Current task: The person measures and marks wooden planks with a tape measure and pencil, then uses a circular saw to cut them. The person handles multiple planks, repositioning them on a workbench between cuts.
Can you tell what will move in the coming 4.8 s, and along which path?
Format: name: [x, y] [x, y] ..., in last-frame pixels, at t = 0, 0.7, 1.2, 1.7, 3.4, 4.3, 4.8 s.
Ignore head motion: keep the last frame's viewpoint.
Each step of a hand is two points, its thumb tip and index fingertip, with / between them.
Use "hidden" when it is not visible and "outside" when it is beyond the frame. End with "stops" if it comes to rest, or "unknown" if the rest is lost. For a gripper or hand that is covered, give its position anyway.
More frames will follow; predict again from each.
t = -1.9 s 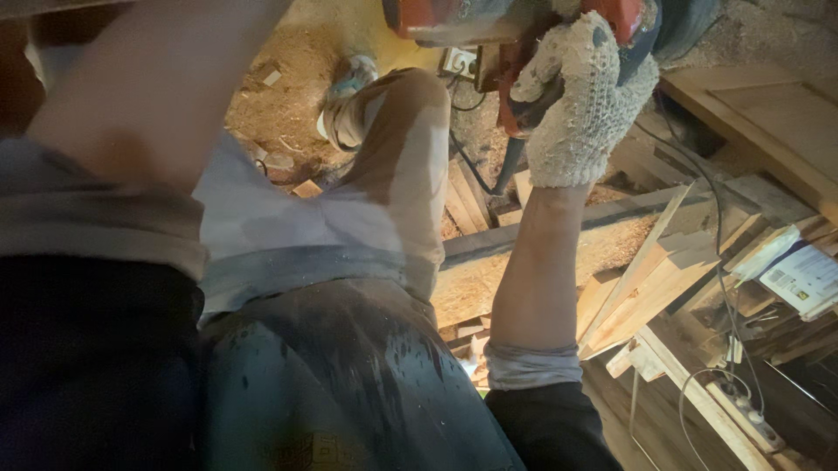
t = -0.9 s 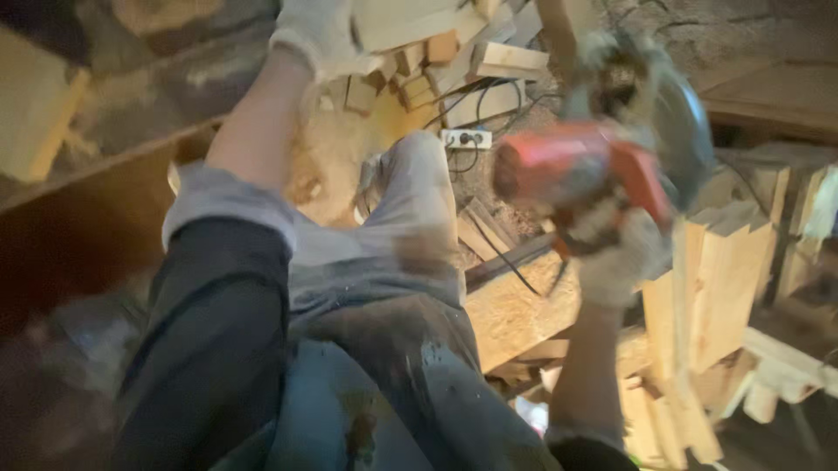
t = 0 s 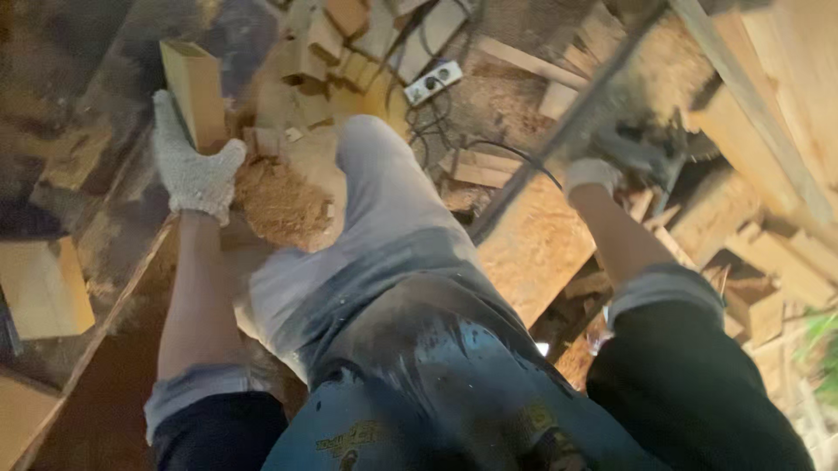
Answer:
short wooden block: [195, 94] [180, 375] [238, 467] outside hidden hidden hidden
short wooden block: [46, 288] [46, 288] [91, 313] [54, 333] hidden hidden hidden
wide flat wooden board: [21, 419] [21, 419] [21, 419] [21, 419] [21, 419] outside outside
left hand: [239, 146]/[171, 94] [218, 363]/[211, 354] [235, 453]/[241, 441] outside outside outside outside
right hand: [577, 185]/[582, 180] [230, 235]/[220, 216] [125, 304]/[71, 295] [58, 345]/[70, 324] unknown

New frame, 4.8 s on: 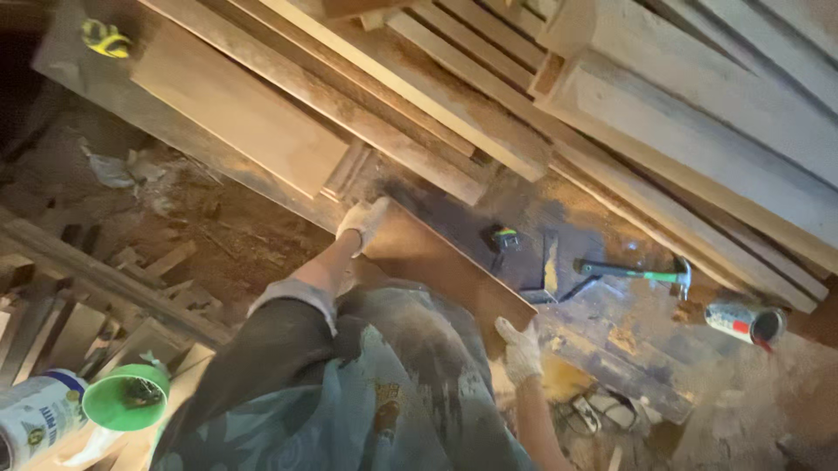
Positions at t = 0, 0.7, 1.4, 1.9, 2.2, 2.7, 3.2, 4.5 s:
wide flat wooden board: [445, 268] [415, 229] outside outside outside hidden hidden hidden
wide flat wooden board: [240, 107] [240, 107] [240, 107] [240, 107] [240, 107] [240, 107] [240, 107] [337, 109]
left hand: [382, 204]/[372, 208] [318, 203]/[321, 191] outside outside outside [305, 120]/[303, 122] [227, 227]/[229, 248] [268, 73]/[231, 63]
right hand: [498, 322]/[506, 307] [491, 267]/[507, 241] outside outside outside [389, 228]/[383, 234] [323, 277]/[307, 274] [132, 216]/[155, 202]

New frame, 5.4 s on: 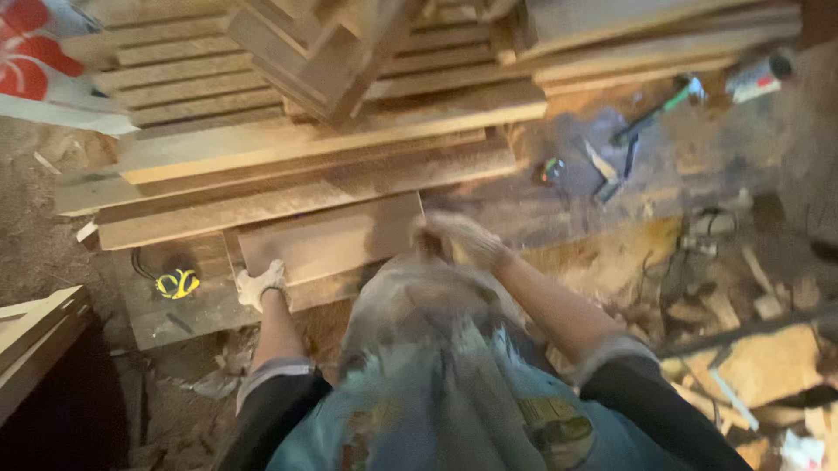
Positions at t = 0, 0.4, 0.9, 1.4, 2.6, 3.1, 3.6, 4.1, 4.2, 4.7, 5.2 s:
wide flat wooden board: [330, 238] [423, 199] [623, 189] [650, 212] [661, 159] [620, 157] [562, 178] [591, 179] [607, 182] [652, 165] [652, 165]
green and black tape measure: [551, 171] [551, 171] [551, 171] [551, 171] [551, 171] [551, 171] [551, 171] [551, 171] [551, 171] [501, 182] [643, 171]
left hand: [277, 265]/[242, 270] [337, 229]/[333, 228] [516, 204]/[509, 193] [562, 213]/[546, 199] [606, 155]/[594, 156] [565, 174]/[541, 175] [537, 246]/[532, 250] [540, 231]/[524, 222] [537, 222]/[518, 213] [521, 190]/[498, 178] [645, 168]/[637, 163]
right hand: [430, 228]/[424, 234] [486, 211]/[490, 207] [641, 232]/[638, 227] [654, 234]/[652, 230] [683, 225]/[682, 227] [677, 259]/[669, 262] [652, 157]/[644, 158] [605, 201]/[589, 197] [596, 201]/[582, 197] [593, 205]/[584, 201] [638, 175]/[635, 160]

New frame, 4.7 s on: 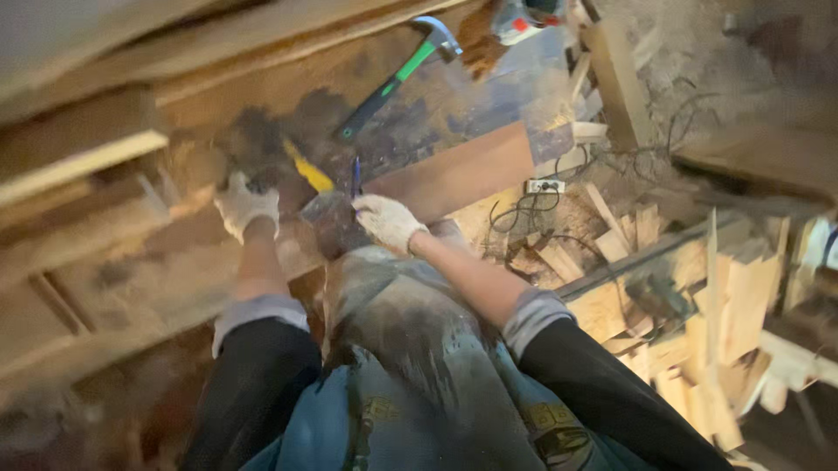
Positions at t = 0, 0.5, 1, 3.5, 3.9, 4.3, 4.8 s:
green and black tape measure: [244, 186] [436, 172] [455, 179] [526, 131] [526, 129] [480, 133] [376, 203]
left hand: [273, 195]/[243, 179] [413, 178]/[417, 166] [427, 184]/[421, 185] unknown
right hand: [360, 218]/[355, 211] [406, 186]/[417, 161] [434, 192]/[441, 158] [501, 164]/[505, 151] [502, 161]/[505, 149] [458, 162]/[456, 147] [364, 214]/[361, 212]

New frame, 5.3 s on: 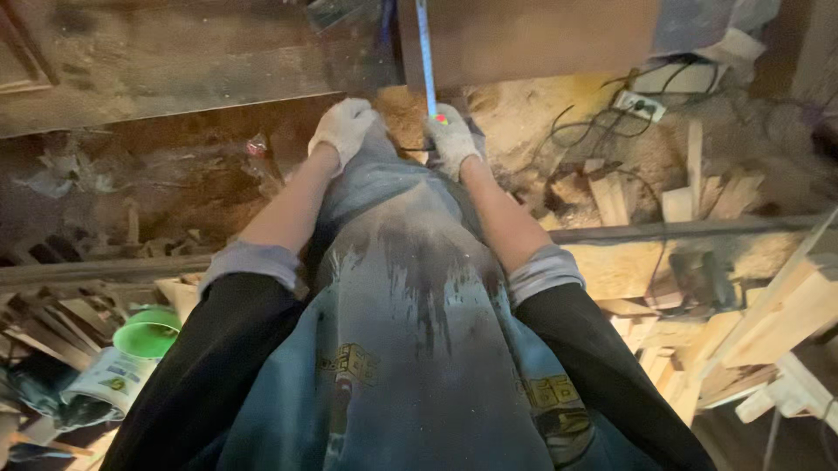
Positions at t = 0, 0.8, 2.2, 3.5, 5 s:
green and black tape measure: [439, 120] [466, 97] [425, 99] [483, 81] [534, 89]
left hand: [370, 119]/[369, 113] [308, 80]/[308, 76] [389, 83]/[388, 86] [322, 66]/[318, 63] [327, 63]/[341, 54]
right hand: [429, 127]/[432, 119] [451, 98]/[460, 89] [412, 107]/[418, 96] [471, 82]/[483, 76] [522, 88]/[531, 80]

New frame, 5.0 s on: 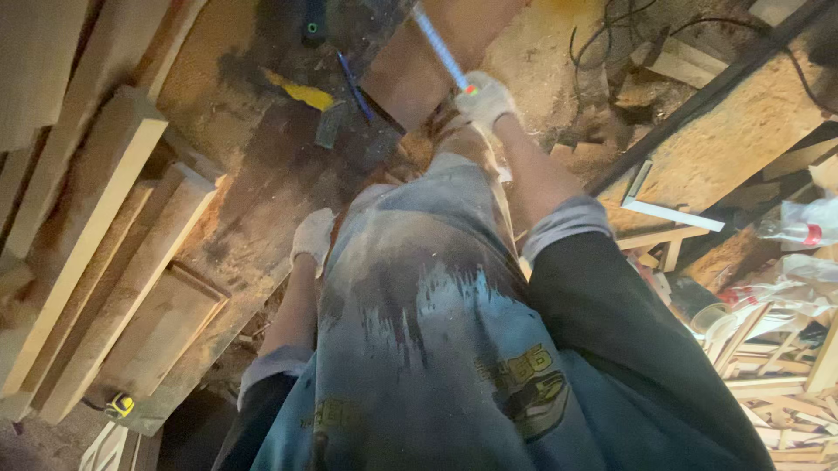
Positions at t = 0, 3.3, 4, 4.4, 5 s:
green and black tape measure: [469, 92] hidden [437, 115] [464, 98] [464, 101]
left hand: [326, 224]/[329, 208] [359, 194]/[353, 190] [351, 194]/[345, 187] [342, 206]/[336, 200] [347, 201]/[341, 196]
right hand: [458, 102]/[461, 86] [514, 2]/outside [430, 125]/[433, 113] [454, 110]/[460, 98] [455, 111]/[460, 95]

